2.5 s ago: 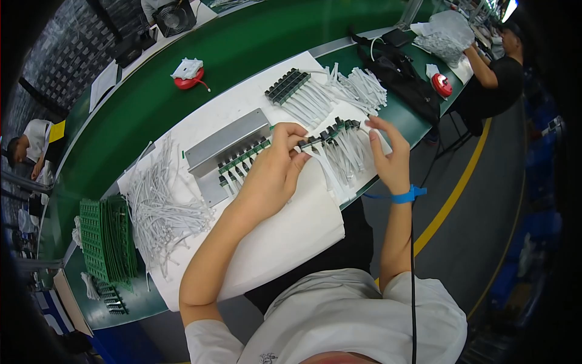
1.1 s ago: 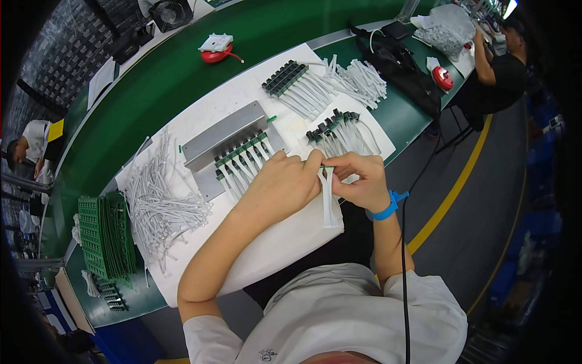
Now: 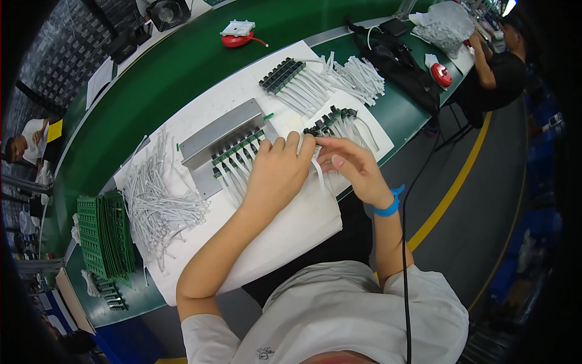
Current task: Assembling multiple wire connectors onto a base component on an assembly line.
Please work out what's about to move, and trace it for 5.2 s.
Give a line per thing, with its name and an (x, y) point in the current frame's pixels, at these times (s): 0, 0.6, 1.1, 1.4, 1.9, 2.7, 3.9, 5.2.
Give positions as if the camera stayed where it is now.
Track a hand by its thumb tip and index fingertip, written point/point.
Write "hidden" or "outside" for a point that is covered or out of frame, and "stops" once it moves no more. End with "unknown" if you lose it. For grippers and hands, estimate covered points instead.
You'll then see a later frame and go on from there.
short green circuit strip with two white cables: (316, 162) (366, 106) hidden hidden hidden hidden hidden hidden
green connector strip with white ribbon cables: (239, 160) (239, 160) (256, 163) (253, 156) (253, 156) (238, 87) (278, 169) (295, 188)
left hand: (300, 161)/(301, 147) (289, 157)/(290, 122) (247, 153)/(249, 151) (235, 167)/(235, 150) (241, 159)/(231, 148) (247, 105)/(237, 82) (283, 180)/(282, 169) (292, 195)/(292, 179)
right hand: (329, 161)/(319, 138) (369, 113)/(374, 94) (355, 131)/(355, 113) (376, 114)/(366, 107) (343, 161)/(335, 155) (285, 177)/(281, 156) (298, 176)/(297, 166) (304, 192)/(311, 183)

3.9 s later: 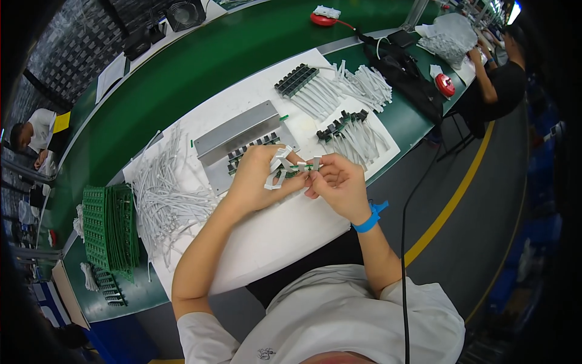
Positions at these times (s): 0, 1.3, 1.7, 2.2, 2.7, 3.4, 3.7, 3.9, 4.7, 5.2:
green connector strip with white ribbon cables: (293, 167) (307, 187) (299, 179) (266, 156) (265, 154) (295, 169) (290, 176) (294, 179) (273, 152) (292, 164)
left hand: (298, 178)/(296, 167) (306, 193)/(306, 177) (295, 174)/(294, 161) (261, 159)/(263, 144) (263, 155)/(266, 138) (297, 178)/(304, 157) (299, 180)/(303, 163) (300, 183)/(305, 164) (270, 152)/(278, 136) (296, 165)/(299, 138)
right hand: (312, 175)/(311, 165) (316, 191)/(323, 183) (317, 184)/(323, 175) (333, 151)/(324, 146) (331, 161)/(334, 157) (315, 172)/(318, 158) (309, 179)/(311, 169) (308, 182)/(314, 174) (337, 142)/(327, 140) (312, 166)/(308, 149)

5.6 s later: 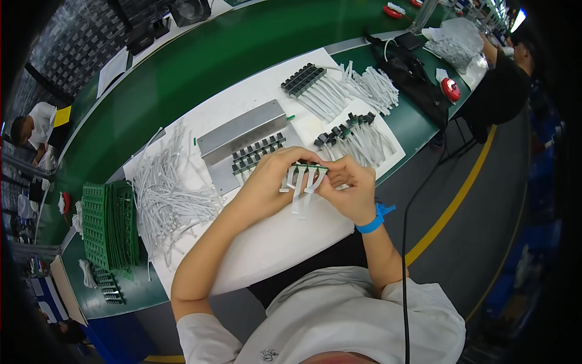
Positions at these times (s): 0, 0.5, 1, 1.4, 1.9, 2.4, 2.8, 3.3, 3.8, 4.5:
green connector strip with white ribbon cables: (306, 177) (293, 163) (289, 158) (312, 175) (317, 186) (297, 172) (306, 163) (320, 180) (312, 185) (313, 165)
left hand: (311, 183)/(315, 161) (284, 171)/(293, 136) (285, 158)/(296, 134) (304, 176)/(314, 155) (304, 193)/(312, 170) (283, 172)/(289, 147) (290, 169)/(297, 149) (305, 195)/(318, 165) (306, 189)/(306, 174) (297, 169)/(307, 143)
right hand: (318, 179)/(320, 166) (331, 165)/(330, 154) (348, 143)/(339, 136) (321, 175)/(318, 153) (317, 185)/(322, 172) (358, 147)/(349, 139) (353, 147)/(346, 128) (325, 180)/(321, 162) (318, 186)/(320, 174) (364, 136)/(349, 128)

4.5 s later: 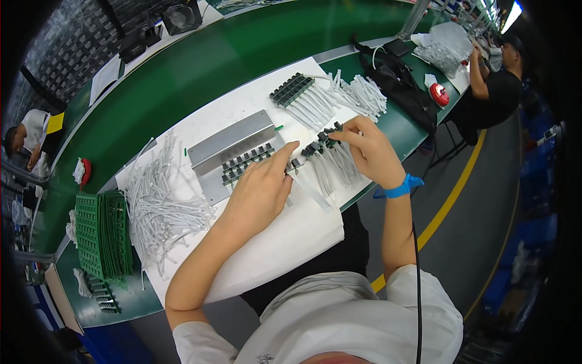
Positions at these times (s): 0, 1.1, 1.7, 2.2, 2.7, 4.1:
green connector strip with white ribbon cables: (301, 175) (304, 195) (301, 205) (310, 178) hidden hidden
long green connector strip with white ribbon cables: (240, 174) (240, 174) (240, 174) (240, 174) (240, 174) (264, 177)
left hand: (285, 179)/(294, 153) (295, 200)/(307, 157) (291, 207)/(292, 195) (288, 187)/(289, 170) (339, 125)/(352, 115) (253, 173)/(249, 167)
right hand: (351, 144)/(337, 137) (313, 194)/(307, 179) (307, 202)/(307, 193) (356, 159)/(352, 149) (390, 138)/(387, 128) (301, 196)/(296, 189)

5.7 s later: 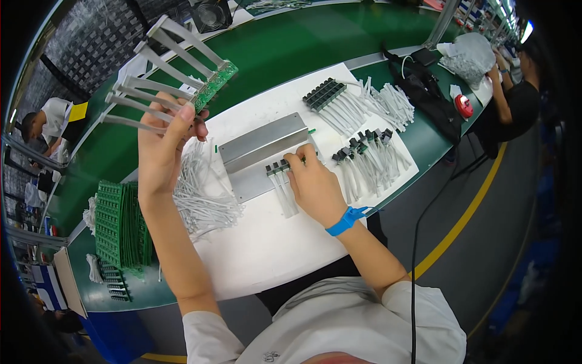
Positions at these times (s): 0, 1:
long green connector strip with white ribbon cables: (185, 96) (288, 127)
short connector strip with white ribbon cables: (283, 179) (348, 162)
left hand: (187, 106)/(181, 114) (290, 136)/(296, 133)
right hand: (292, 178)/(290, 162) (350, 151)/(348, 133)

